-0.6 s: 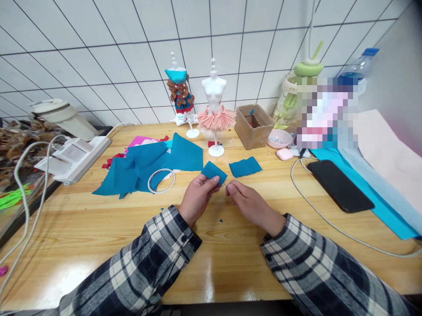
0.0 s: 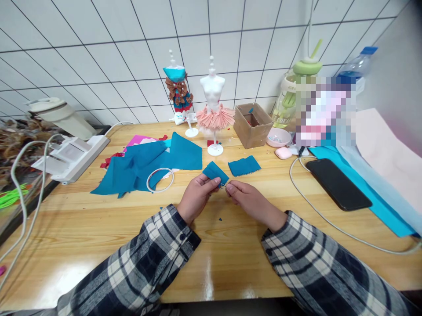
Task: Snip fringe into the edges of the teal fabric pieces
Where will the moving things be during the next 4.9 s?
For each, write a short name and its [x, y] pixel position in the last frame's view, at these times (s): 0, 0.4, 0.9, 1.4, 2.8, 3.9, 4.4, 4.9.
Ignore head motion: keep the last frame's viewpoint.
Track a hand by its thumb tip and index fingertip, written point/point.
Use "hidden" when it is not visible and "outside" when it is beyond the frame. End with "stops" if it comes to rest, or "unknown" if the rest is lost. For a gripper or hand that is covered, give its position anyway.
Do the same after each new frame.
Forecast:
black thread snips: [226, 187] [226, 187] [232, 185] [229, 202] [225, 188] [226, 186] stops

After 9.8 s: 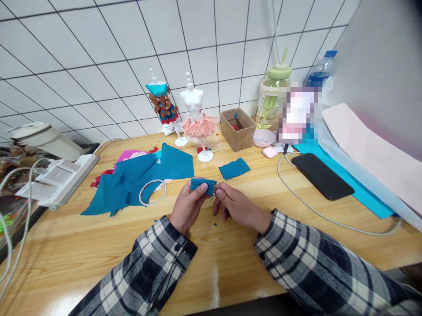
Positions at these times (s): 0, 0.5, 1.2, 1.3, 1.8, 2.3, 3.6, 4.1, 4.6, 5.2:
black thread snips: [216, 193] [215, 194] [215, 194] [215, 194] [217, 190] [217, 189] [227, 185] [228, 187] [221, 188] [217, 196]

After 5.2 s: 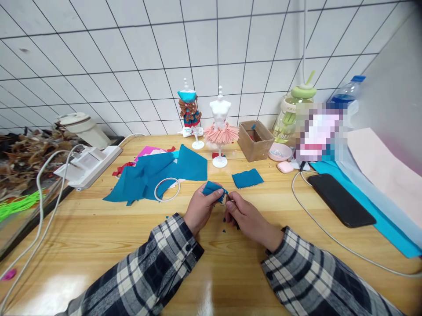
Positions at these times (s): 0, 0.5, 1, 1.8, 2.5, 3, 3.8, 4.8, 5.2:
teal fabric strip with fringed edge: [214, 190] [214, 189] [212, 188] [217, 190] [218, 190] [219, 191] [220, 191] [196, 178] [199, 179]
black thread snips: [229, 202] [229, 201] [238, 192] [234, 198] [234, 197] [233, 197] [233, 198] [263, 196] [276, 197]
bunch of tiny teal fabric clippings: [224, 220] [224, 220] [224, 220] [224, 220] [224, 220] [224, 220] [224, 220] [224, 220] [224, 230]
left hand: [225, 190]/[219, 188] [224, 191]/[220, 188] [222, 189]/[218, 187] [230, 197]/[228, 196] [230, 198]/[230, 197] [231, 199]/[232, 197] [231, 198]/[232, 196] [206, 180]/[205, 180] [207, 181]/[206, 180]
right hand: [226, 202]/[226, 208] [227, 203]/[229, 210] [240, 188]/[239, 203] [234, 193]/[240, 212] [234, 193]/[242, 212] [234, 193]/[243, 211] [233, 195]/[244, 212] [261, 212]/[260, 197] [225, 219]/[226, 197]

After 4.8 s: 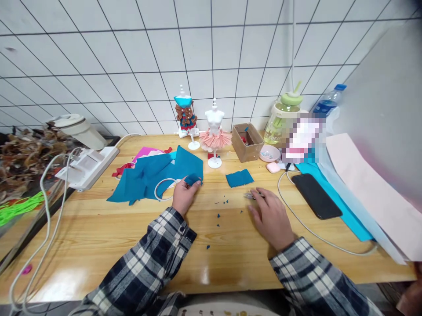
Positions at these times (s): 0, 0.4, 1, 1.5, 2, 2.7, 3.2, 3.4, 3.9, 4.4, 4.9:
teal fabric strip with fringed edge: [193, 180] [196, 180] [196, 182] [194, 183] [195, 182] [197, 183] [197, 183] [198, 182] [200, 182] [201, 184] [204, 186]
black thread snips: [251, 197] [261, 198] stops
bunch of tiny teal fabric clippings: [219, 215] [218, 225] [209, 248] [215, 241] [221, 234] [246, 171] [261, 131] [249, 133] hidden hidden hidden
left hand: [203, 181]/[201, 181] [204, 182]/[203, 181] [204, 183]/[203, 182] [203, 183]/[203, 182] [203, 183]/[202, 182] [205, 184]/[203, 184] [204, 183]/[203, 183] [204, 184]/[203, 181] [207, 183]/[202, 183] [208, 188]/[205, 190] [210, 189]/[207, 192]
right hand: [250, 209]/[250, 196] [220, 216]/[220, 196] [211, 252]/[204, 236] [215, 252]/[203, 248] [223, 241]/[216, 224] [221, 228]/[219, 232] [262, 131]/[260, 134] [254, 134]/[250, 132] [237, 180]/[235, 170] [265, 186]/[259, 186] [263, 174]/[261, 175]

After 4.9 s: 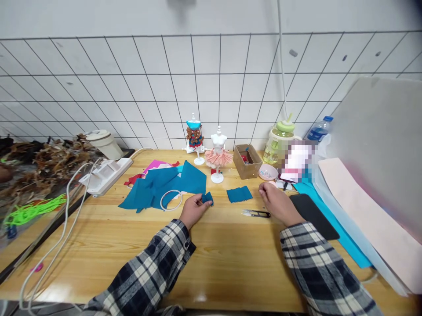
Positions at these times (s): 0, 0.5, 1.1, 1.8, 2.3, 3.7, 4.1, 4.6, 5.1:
teal fabric strip with fringed edge: [207, 198] [205, 196] [213, 204] [222, 209] [220, 208] [225, 206] [227, 202] [237, 218] [230, 213]
left hand: [212, 202]/[209, 204] [210, 199]/[204, 204] [218, 210]/[211, 203] [219, 211]/[219, 212] [214, 207]/[213, 208] [206, 209]/[204, 209] [202, 197]/[207, 196] [241, 224]/[240, 217] [233, 218]/[236, 213]
right hand: [262, 190]/[260, 192] [254, 159]/[249, 155] [220, 209]/[219, 208] [228, 205]/[229, 202] [230, 204]/[227, 202] [246, 192]/[242, 190] [247, 193]/[244, 194] [242, 201]/[234, 202] [243, 199]/[236, 189]

